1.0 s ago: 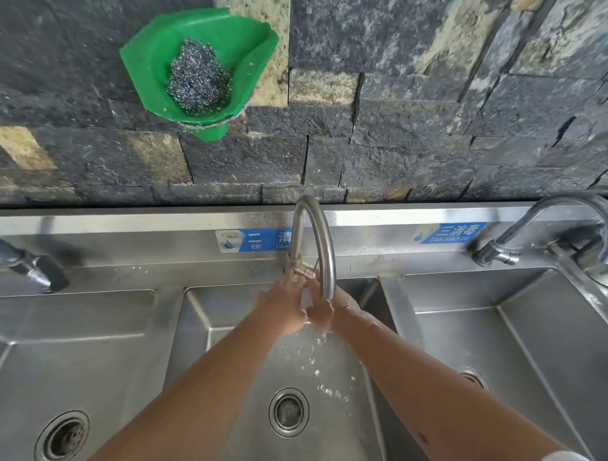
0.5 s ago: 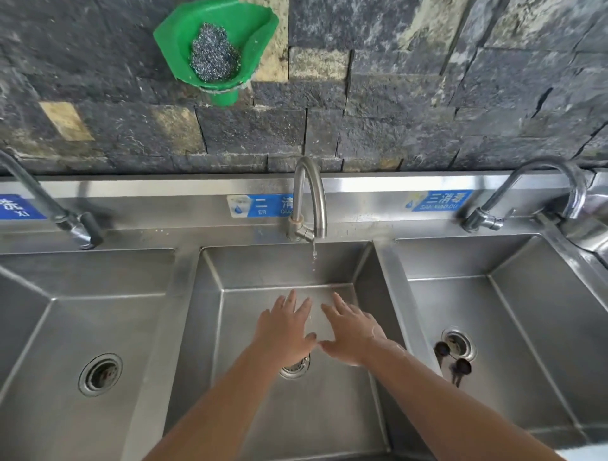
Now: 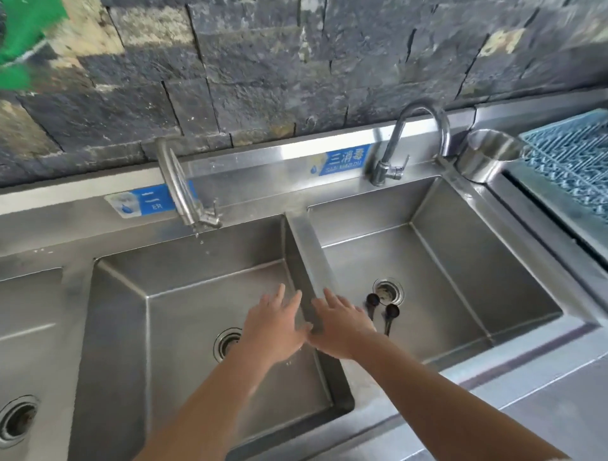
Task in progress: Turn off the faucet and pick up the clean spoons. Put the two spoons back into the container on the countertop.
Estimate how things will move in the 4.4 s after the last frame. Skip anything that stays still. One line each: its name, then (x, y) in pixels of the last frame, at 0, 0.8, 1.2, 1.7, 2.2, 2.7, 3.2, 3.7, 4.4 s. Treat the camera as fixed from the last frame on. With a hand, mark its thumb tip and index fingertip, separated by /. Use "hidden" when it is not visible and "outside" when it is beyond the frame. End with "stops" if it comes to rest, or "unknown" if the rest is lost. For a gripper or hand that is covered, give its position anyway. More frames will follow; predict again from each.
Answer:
dark long-handled spoon: (371, 314) (371, 314) (373, 325) (391, 292) (358, 329) (304, 416) outside hidden hidden
dark long-handled spoon: (388, 325) (388, 325) (388, 333) (410, 295) (378, 319) (348, 405) outside hidden hidden
left hand: (310, 323)/(298, 287) (380, 318)/(372, 316) (372, 321)/(373, 322) (391, 285)/(394, 282) (356, 315)/(361, 310) (303, 394)/(313, 392) outside unknown
right hand: (305, 331)/(311, 296) (395, 328)/(395, 332) (386, 325)/(385, 328) (405, 283)/(407, 293) (371, 303)/(361, 303) (340, 376)/(324, 380) outside unknown

